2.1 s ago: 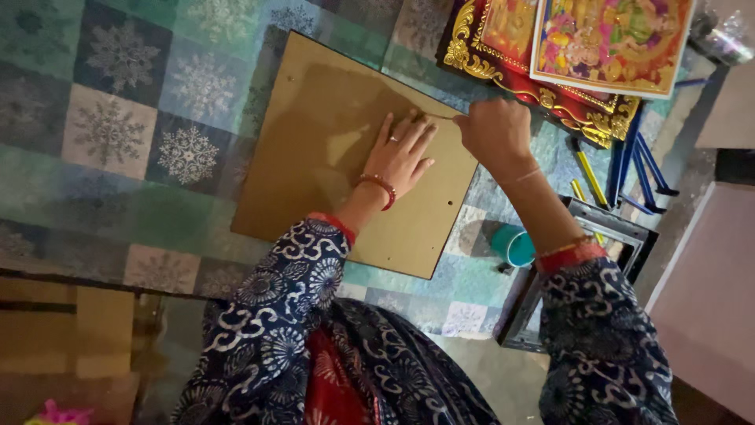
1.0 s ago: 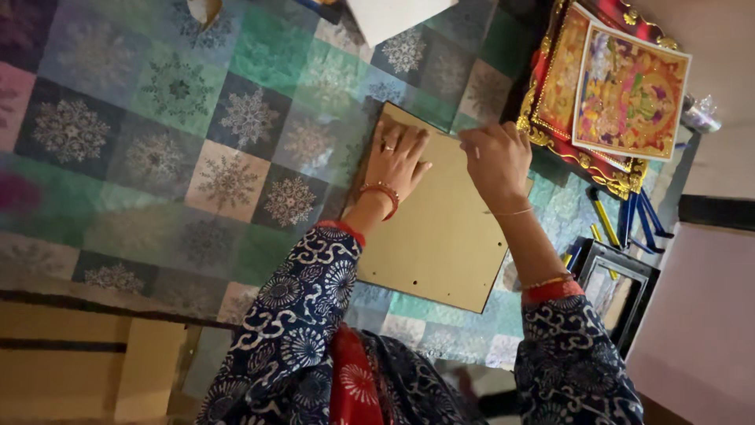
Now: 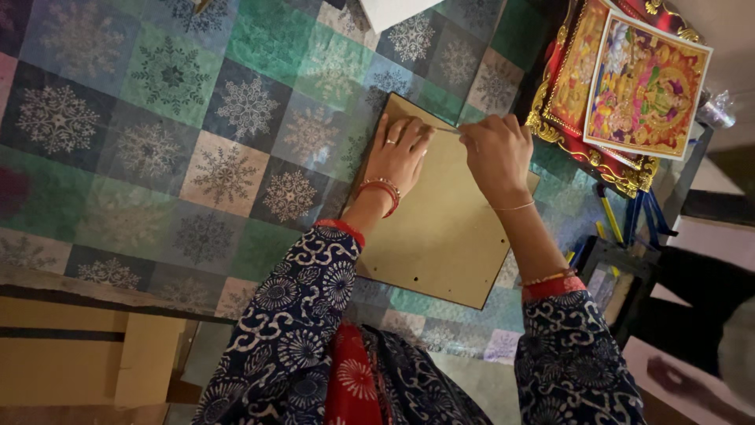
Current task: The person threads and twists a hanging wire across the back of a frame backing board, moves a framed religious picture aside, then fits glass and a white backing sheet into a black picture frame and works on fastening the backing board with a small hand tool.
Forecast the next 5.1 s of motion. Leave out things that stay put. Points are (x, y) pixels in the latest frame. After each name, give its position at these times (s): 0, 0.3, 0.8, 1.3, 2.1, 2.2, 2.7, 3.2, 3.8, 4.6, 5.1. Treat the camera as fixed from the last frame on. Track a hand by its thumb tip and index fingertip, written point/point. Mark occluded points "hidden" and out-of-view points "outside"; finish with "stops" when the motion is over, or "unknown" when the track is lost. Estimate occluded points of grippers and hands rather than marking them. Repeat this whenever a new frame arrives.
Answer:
right hand: (465, 138)/(462, 130) (465, 137)/(462, 132) (465, 138)/(459, 132) (458, 134)/(460, 132) (449, 133)/(459, 130) (445, 132)/(461, 129) (453, 132)/(455, 126) (455, 140)/(455, 130) (455, 137)/(455, 128) (450, 131)/(458, 128) (444, 135)/(457, 129)

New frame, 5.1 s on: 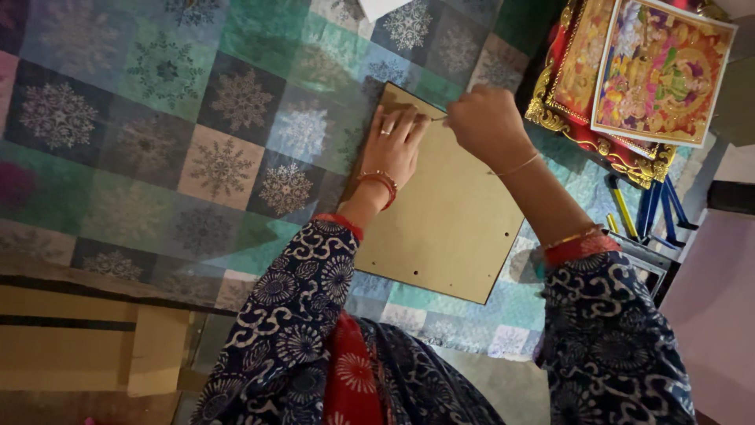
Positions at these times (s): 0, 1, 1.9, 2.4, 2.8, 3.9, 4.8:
small screwdriver: (452, 117) (420, 125) (410, 123) (413, 121) (412, 120) (405, 116) (407, 114)
left hand: (419, 139)/(429, 112) (376, 165)/(375, 132) (387, 149)/(386, 113) stops
right hand: (446, 126)/(460, 120) (416, 131)/(418, 124) (413, 128)/(414, 129) (419, 125)/(414, 121) (425, 121)/(412, 117) (413, 119)/(412, 123) (415, 113)/(411, 115)

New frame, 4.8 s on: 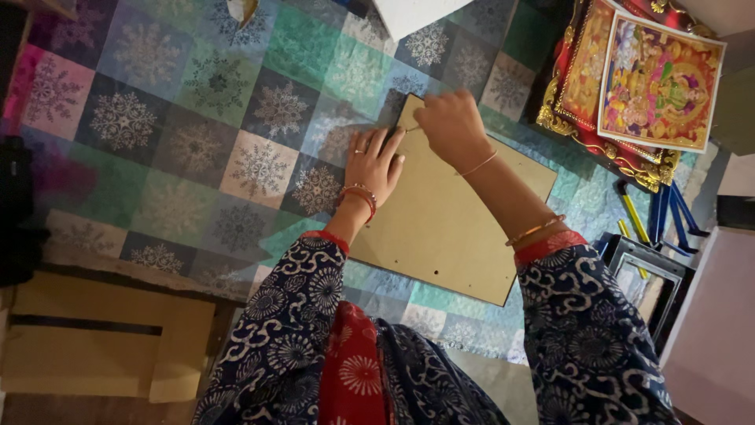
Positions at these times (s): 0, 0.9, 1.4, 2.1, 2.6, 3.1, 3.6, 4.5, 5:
small screwdriver: (423, 125) (425, 128) (426, 233) (401, 233) (402, 230) stops
left hand: (404, 153)/(404, 122) (403, 153)/(403, 120) (360, 223)/(358, 203) (374, 220)/(367, 201) (377, 212)/(367, 200) stops
right hand: (431, 124)/(427, 126) (422, 129)/(436, 134) (412, 230)/(417, 223) (395, 233)/(400, 229) (401, 233)/(403, 228) (402, 234)/(395, 228) stops

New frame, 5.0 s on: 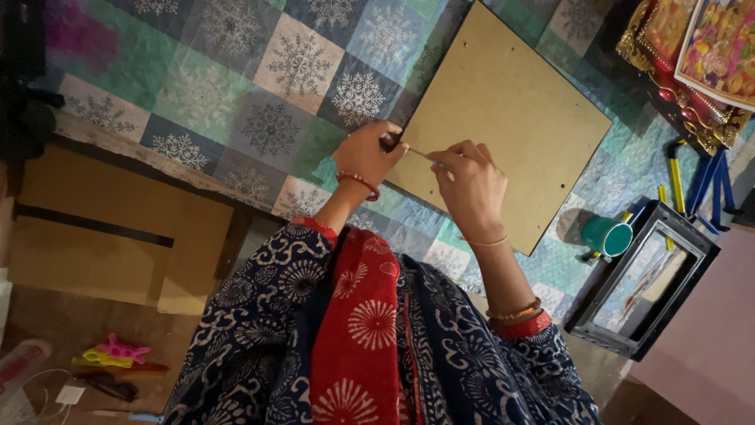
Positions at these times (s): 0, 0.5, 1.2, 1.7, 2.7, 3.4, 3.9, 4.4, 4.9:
small screwdriver: (435, 162) (428, 151) (426, 151) (433, 146) stops
right hand: (437, 168)/(431, 159) (424, 158)/(430, 159) (423, 157)/(440, 161) (431, 153)/(440, 150) (433, 162)/(431, 157) (436, 158)/(430, 153) (422, 154)/(433, 150) (438, 154)/(432, 149) (435, 158)/(429, 151)

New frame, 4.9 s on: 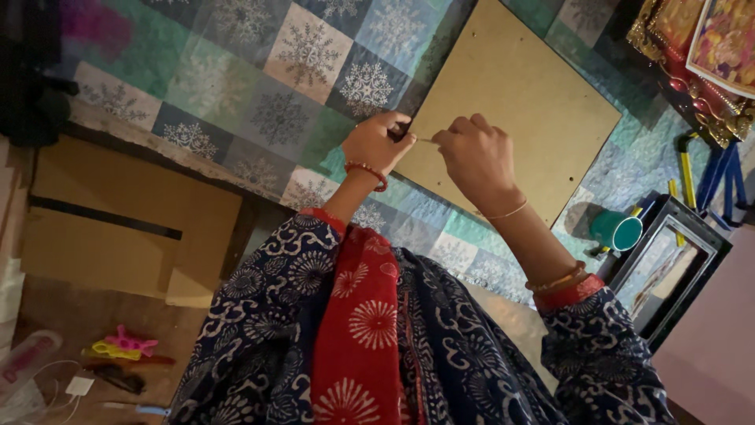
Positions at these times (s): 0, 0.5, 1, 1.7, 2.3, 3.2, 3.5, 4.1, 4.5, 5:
left hand: (414, 135)/(408, 119) (414, 139)/(406, 122) (405, 143)/(398, 128) (400, 141)/(391, 124) (398, 140)/(391, 124) (391, 142)/(385, 123) (395, 142)/(386, 124) (402, 140)/(393, 124) stops

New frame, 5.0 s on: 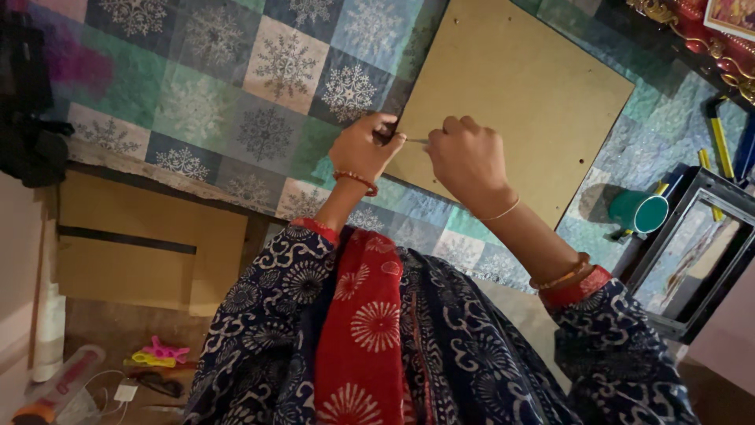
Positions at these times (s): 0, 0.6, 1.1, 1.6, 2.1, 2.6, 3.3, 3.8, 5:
small screwdriver: (429, 142) (424, 138) (421, 136) (418, 138) (424, 138) (489, 201) (459, 204) (456, 198) (453, 194)
left hand: (403, 136)/(393, 121) (403, 137)/(395, 119) (403, 134)/(395, 120) (399, 131)/(392, 118) (397, 130)/(392, 116) (423, 203)/(436, 182) (413, 190)/(428, 176) (412, 190)/(429, 173) (403, 187)/(417, 171)
right hand: (428, 152)/(441, 151) (425, 146)/(427, 139) (428, 138)/(437, 144) (431, 147)/(426, 143) (421, 144)/(441, 146) (484, 200)/(488, 195) (455, 206)/(462, 200) (452, 202)/(460, 195) (453, 197)/(457, 196)

